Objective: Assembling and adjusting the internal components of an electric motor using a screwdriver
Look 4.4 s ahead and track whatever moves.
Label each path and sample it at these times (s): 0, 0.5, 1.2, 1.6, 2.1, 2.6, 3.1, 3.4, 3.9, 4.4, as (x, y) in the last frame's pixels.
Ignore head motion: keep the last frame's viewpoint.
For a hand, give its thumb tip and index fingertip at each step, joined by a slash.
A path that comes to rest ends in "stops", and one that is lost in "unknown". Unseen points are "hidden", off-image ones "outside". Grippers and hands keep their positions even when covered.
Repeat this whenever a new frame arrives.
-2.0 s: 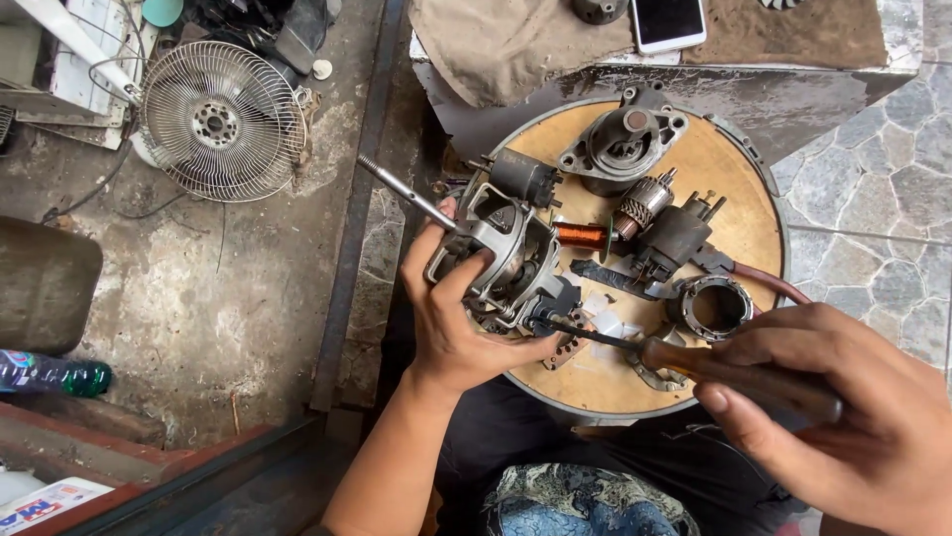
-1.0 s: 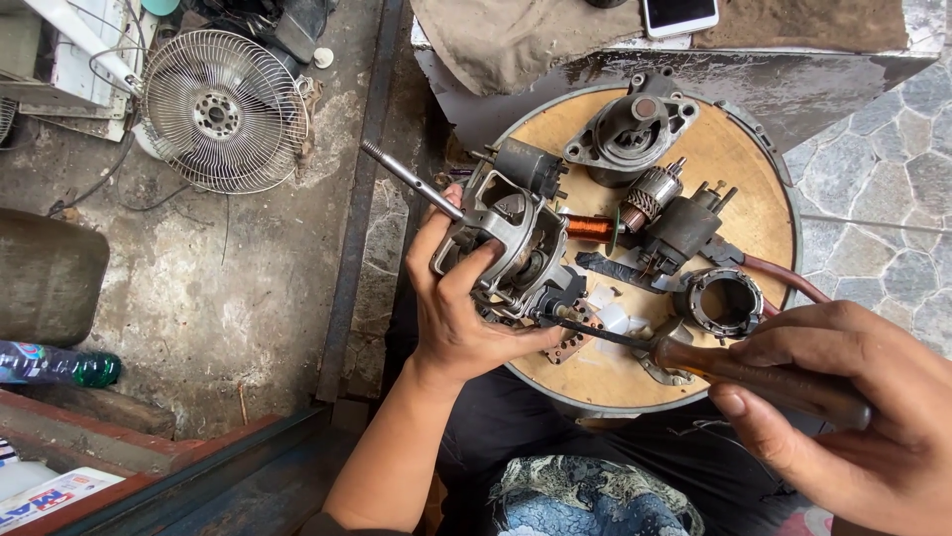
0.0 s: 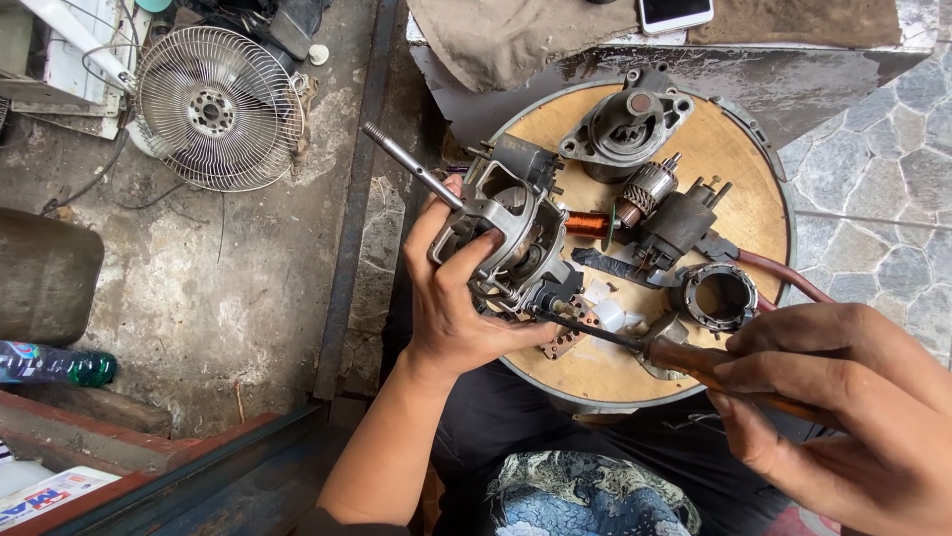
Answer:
metal fan motor with long shaft: (504, 241) (508, 244) (503, 238) (499, 237) (494, 233) (483, 236) (462, 247) (526, 272) (578, 283) (585, 281)
screwdriver with amber handle: (678, 357) (681, 353) (666, 348) (661, 347) (654, 332) (641, 331) (727, 270) (692, 288) (655, 340) (645, 400)
left hand: (570, 315)/(483, 240) (570, 312)/(489, 239) (565, 308)/(499, 236) (559, 294)/(494, 236) (558, 293)/(486, 240) (557, 287)/(485, 256) (497, 325)/(419, 213) (506, 345)/(497, 218) (556, 334)/(550, 219) (553, 322)/(540, 212)
right hand: (725, 404)/(728, 363) (725, 403)/(725, 358) (701, 397)/(707, 342) (700, 397)/(716, 337) (702, 373)/(726, 324) (678, 355)/(669, 337) (709, 349)/(712, 325) (598, 373)/(623, 230) (598, 346)/(615, 271) (611, 331)/(636, 287)

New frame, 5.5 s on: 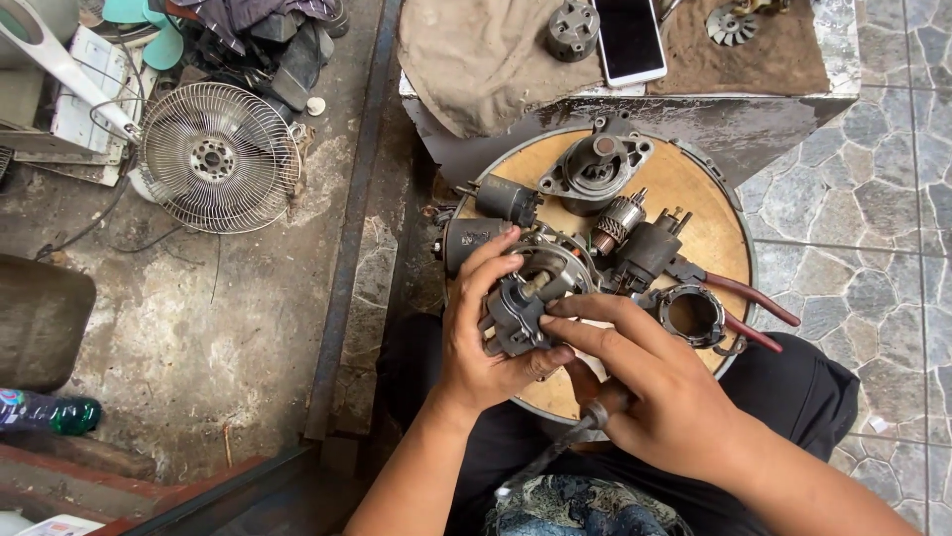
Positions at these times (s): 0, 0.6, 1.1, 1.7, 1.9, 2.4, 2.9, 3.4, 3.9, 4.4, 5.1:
metal fan motor with long shaft: (533, 289) (539, 300) (515, 294) (520, 284) (522, 273) (524, 274) (530, 292) (527, 291) (527, 287) (517, 272) (540, 292)
screwdriver with amber handle: (589, 423) (620, 410) (671, 360) (672, 341) (666, 331) (670, 355) (672, 368) (664, 368) (668, 358) (664, 353) (673, 345)
left hand: (562, 356)/(516, 262) (568, 362)/(531, 286) (539, 365)/(512, 276) (558, 335)/(530, 269) (554, 330)/(537, 266) (558, 322)/(535, 272) (560, 338)/(524, 288) (559, 337)/(528, 284) (559, 340)/(544, 279) (544, 302)/(539, 280) (556, 349)/(543, 275)
right hand: (575, 363)/(545, 326) (615, 431)/(606, 371) (721, 388)/(706, 341) (717, 360)/(694, 323) (703, 354)/(691, 311) (712, 380)/(687, 337) (716, 392)/(692, 352) (704, 388)/(683, 355) (706, 377)/(686, 333) (694, 381)/(685, 344) (697, 359)/(695, 328)

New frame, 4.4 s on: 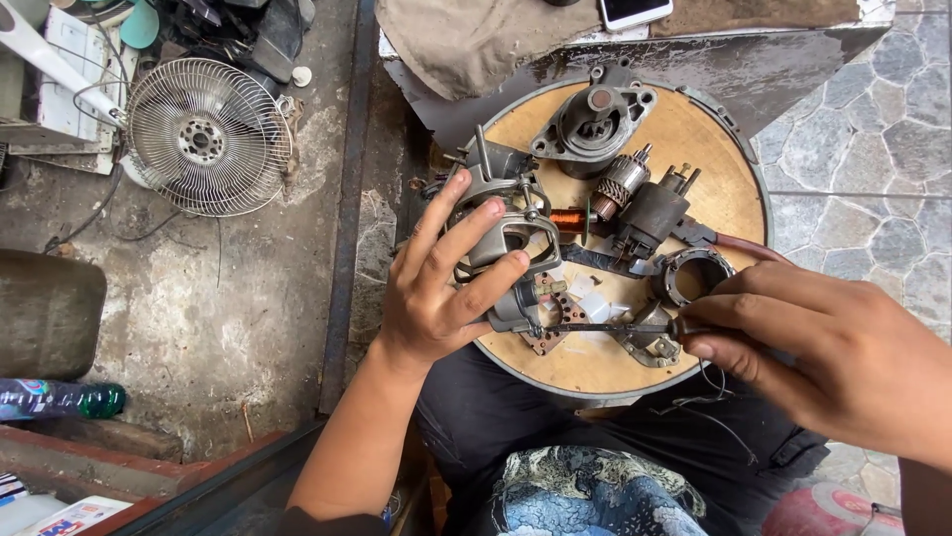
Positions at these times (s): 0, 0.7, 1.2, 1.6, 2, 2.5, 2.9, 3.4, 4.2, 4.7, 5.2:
metal fan motor with long shaft: (501, 247) (528, 267) (528, 273) (522, 253) (529, 246) (543, 247) (541, 245) (542, 241) (526, 248) (531, 248) (521, 241)
screwdriver with amber handle: (666, 329) (676, 321) (680, 329) (674, 318) (682, 307) (697, 316) (691, 314) (689, 307) (678, 316) (677, 319) (674, 311)
left hand: (533, 278)/(524, 256) (548, 329)/(530, 250) (545, 341)/(538, 249) (556, 315)/(534, 240) (562, 311)/(545, 235) (577, 306)/(562, 239) (572, 298)/(556, 233) (576, 296)/(555, 229) (551, 308)/(522, 229) (558, 304)/(528, 231) (552, 300)/(535, 227)
right hand: (700, 359)/(690, 318) (703, 336)/(701, 301) (755, 344)/(699, 313) (710, 348)/(687, 289) (707, 327)/(697, 288) (718, 332)/(707, 282) (723, 336)/(716, 304) (716, 330)/(702, 283) (713, 338)/(703, 295) (707, 343)/(699, 302) (720, 332)/(706, 286)

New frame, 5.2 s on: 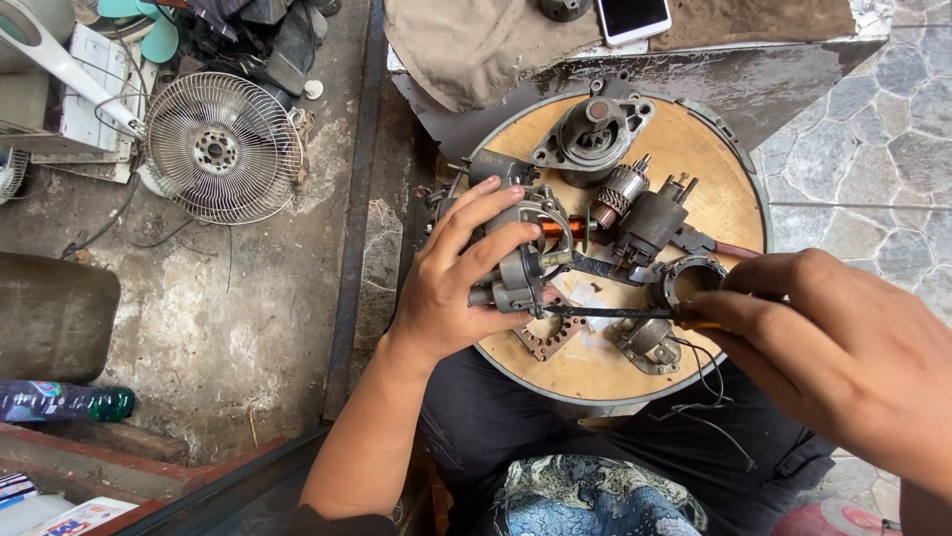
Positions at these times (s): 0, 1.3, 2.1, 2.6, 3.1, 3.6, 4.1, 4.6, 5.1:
metal fan motor with long shaft: (521, 246) (517, 245) (520, 271) stops
screwdriver with amber handle: (669, 314) (663, 306) (651, 290) (653, 291) (656, 282) (653, 287) (650, 276) (652, 286) (652, 287)
left hand: (551, 304)/(534, 232) (554, 300)/(534, 234) (553, 328)/(512, 276) (556, 333)/(516, 275) (553, 335)/(523, 266) (551, 339)/(523, 272) (550, 335)/(520, 269) (551, 330)/(520, 269) (554, 335)/(524, 277)
right hand: (714, 335)/(700, 289) (689, 326)/(687, 279) (677, 310)/(670, 269) (681, 310)/(678, 267) (682, 294)/(681, 260) (676, 313)/(666, 263) (673, 296)/(668, 257) (668, 334)/(692, 258) (675, 314)/(677, 267)

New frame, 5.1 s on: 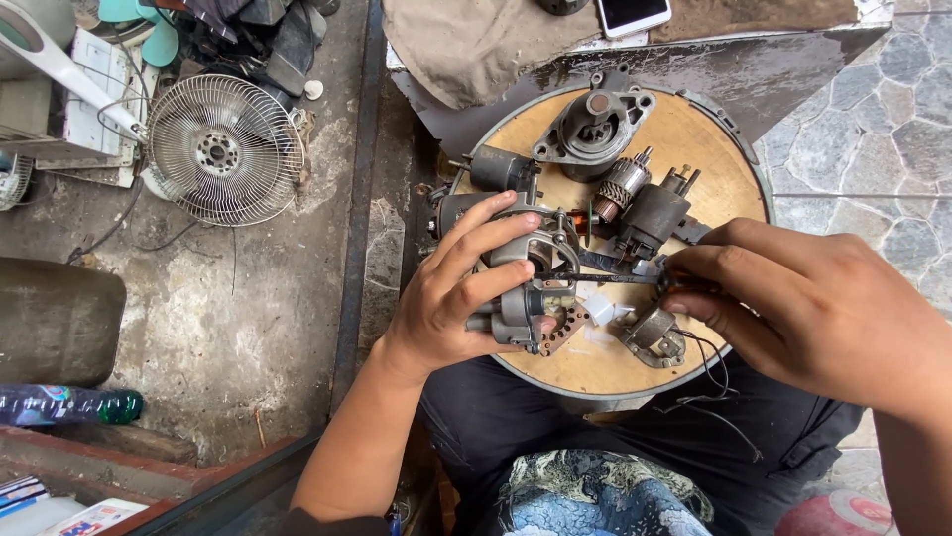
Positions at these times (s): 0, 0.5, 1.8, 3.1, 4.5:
metal fan motor with long shaft: (525, 271) (508, 267) (548, 270) (556, 308) (506, 275)
screwdriver with amber handle: (653, 280) (670, 217) (620, 218) (592, 234) (613, 276)
left hand: (556, 330)/(525, 272) (518, 309)/(480, 236) (537, 332)/(511, 217) (504, 356)/(548, 217) (539, 347)/(468, 225)
right hand: (676, 307)/(678, 259) (644, 302)/(658, 225) (597, 321)/(584, 208) (618, 343)/(560, 242) (578, 313)/(584, 254)

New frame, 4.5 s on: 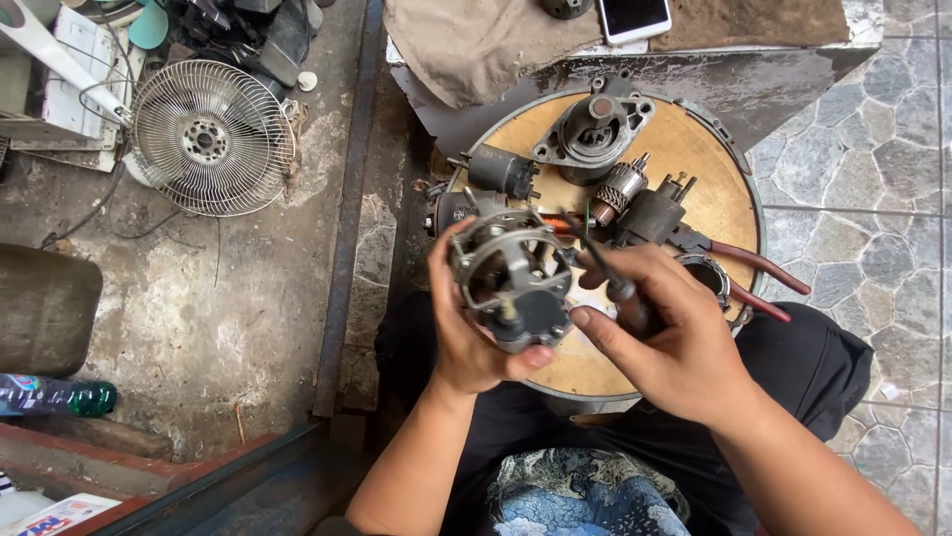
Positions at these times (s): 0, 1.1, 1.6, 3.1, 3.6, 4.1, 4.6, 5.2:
metal fan motor with long shaft: (509, 275) (454, 258) (453, 264) (449, 267) (448, 265) (448, 269) (452, 268) (446, 234)
screwdriver with amber handle: (614, 280) (605, 315) (607, 315) (605, 317) (600, 319) (604, 319) (607, 327) (639, 283)
left hand: (541, 348)/(471, 224) (521, 325)/(389, 237) (527, 326)/(390, 251) (522, 333)/(389, 259) (530, 326)/(386, 255) (522, 351)/(383, 256) (530, 342)/(390, 254) (514, 283)/(381, 200)
right hand: (578, 316)/(586, 257) (616, 342)/(622, 311) (619, 338)/(624, 310) (605, 349)/(636, 331) (602, 350)/(622, 325) (607, 352)/(625, 320) (609, 360)/(631, 333) (655, 326)/(648, 284)

